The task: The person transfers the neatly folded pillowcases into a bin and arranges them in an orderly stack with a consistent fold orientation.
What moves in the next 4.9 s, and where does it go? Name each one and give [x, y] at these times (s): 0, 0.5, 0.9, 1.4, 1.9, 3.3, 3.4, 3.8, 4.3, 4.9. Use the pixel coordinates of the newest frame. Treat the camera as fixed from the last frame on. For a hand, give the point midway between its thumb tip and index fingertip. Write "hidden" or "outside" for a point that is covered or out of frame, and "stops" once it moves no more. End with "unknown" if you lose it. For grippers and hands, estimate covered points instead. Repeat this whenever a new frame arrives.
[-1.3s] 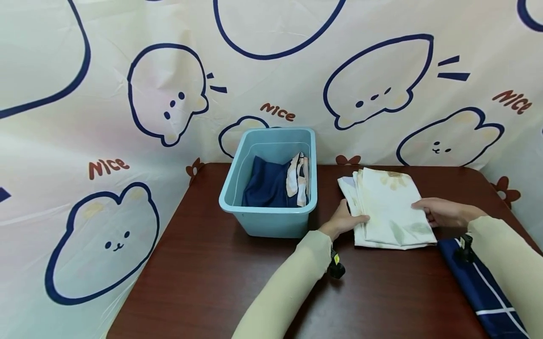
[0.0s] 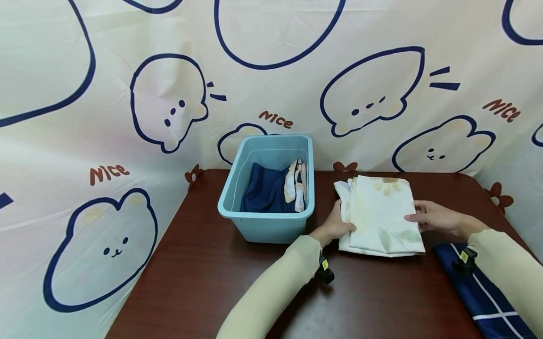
folded white floral pillowcases: [381, 215] [385, 211] [387, 209] [391, 207] [394, 202] [383, 189] [380, 188] [369, 181] [353, 176] [332, 171]
left hand: [344, 211] [345, 208] [346, 205] [349, 204] [351, 199] [340, 186] [337, 185] [325, 178] [311, 171] [292, 166]
right hand: [396, 211] [401, 207] [404, 206] [408, 202] [413, 197] [403, 185] [400, 183] [390, 177] [376, 173] [354, 167]

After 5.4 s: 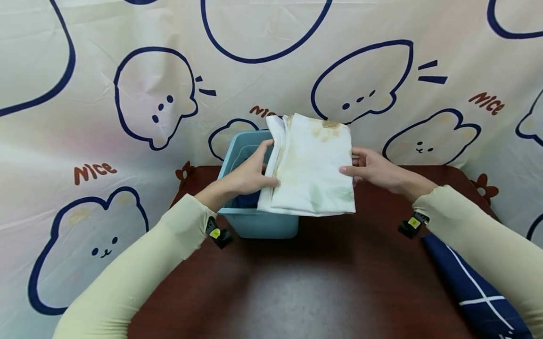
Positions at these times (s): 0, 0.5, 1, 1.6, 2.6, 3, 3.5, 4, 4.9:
folded white floral pillowcases: [310, 164] [296, 161] [282, 157] [268, 157] [263, 165] [263, 168] stops
left hand: [273, 160] [261, 157] [248, 153] [237, 151] [234, 160] [233, 163] [234, 164] stops
right hand: [332, 161] [320, 159] [305, 156] [291, 155] [284, 167] [284, 168] [284, 169] [283, 170] [280, 166]

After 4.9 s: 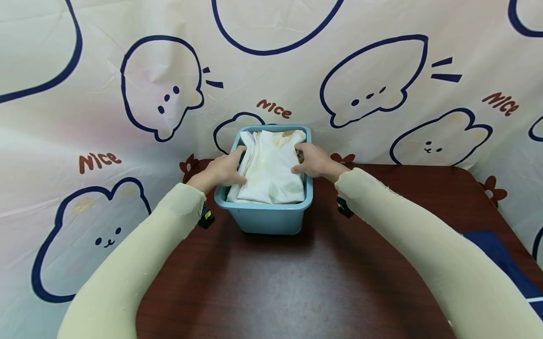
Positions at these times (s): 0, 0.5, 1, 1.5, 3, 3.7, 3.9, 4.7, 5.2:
folded white floral pillowcases: [271, 168] [273, 179] stops
left hand: [242, 163] [245, 169] [245, 167] [246, 164] [279, 177] [293, 186] [299, 188] [314, 194] [332, 206]
right hand: [287, 162] [284, 160] [284, 160] [287, 158] [315, 170] [332, 179] [338, 180] [358, 185] [372, 187]

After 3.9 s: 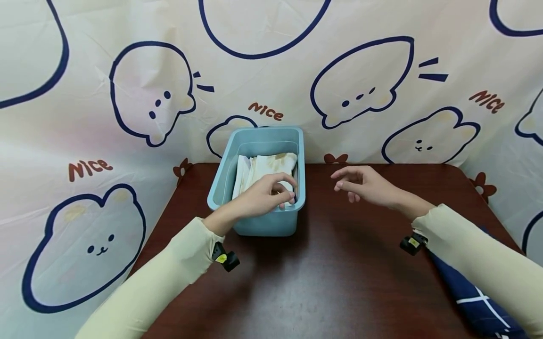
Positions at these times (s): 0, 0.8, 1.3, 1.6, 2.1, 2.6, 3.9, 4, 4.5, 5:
folded navy pillowcase with white stripes: [469, 293] [469, 293] [469, 293] [469, 293] [469, 293] [469, 293] [469, 293] [469, 293] [469, 293] [472, 278]
left hand: [290, 189] [305, 195] [323, 207] [331, 217] [335, 226] [339, 232] [345, 243] [346, 245] stops
right hand: [329, 181] [349, 185] [363, 187] [368, 191] [373, 199] [379, 202] [411, 219] [414, 222] [425, 235] [429, 243]

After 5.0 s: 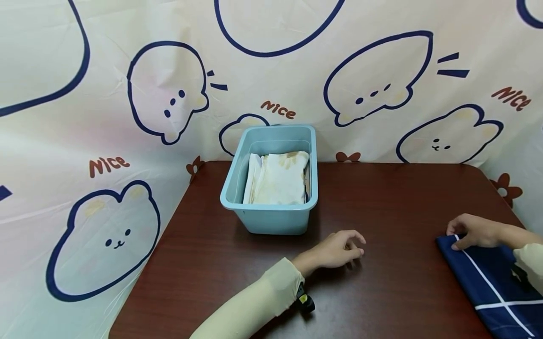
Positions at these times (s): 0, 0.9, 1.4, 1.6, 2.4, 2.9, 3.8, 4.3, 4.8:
folded navy pillowcase with white stripes: [499, 282] [462, 265] [439, 255] [432, 249] [416, 242] [416, 242] [416, 240] [407, 244] [402, 240]
left hand: [360, 249] [353, 245] [350, 243] [350, 243] [354, 243] [357, 233] [366, 237] stops
right hand: [446, 246] [412, 224] [396, 216] [391, 212] [382, 199] [402, 197] [421, 227] [412, 234] [407, 222]

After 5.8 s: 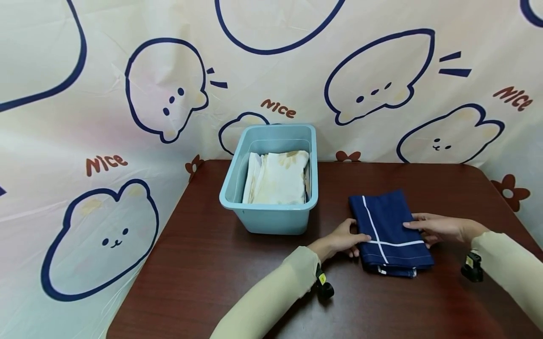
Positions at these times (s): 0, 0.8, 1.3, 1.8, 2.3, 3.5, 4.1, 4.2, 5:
left hand: [359, 230] [358, 228] [357, 226] [358, 226] [360, 226] [359, 226] [361, 221] stops

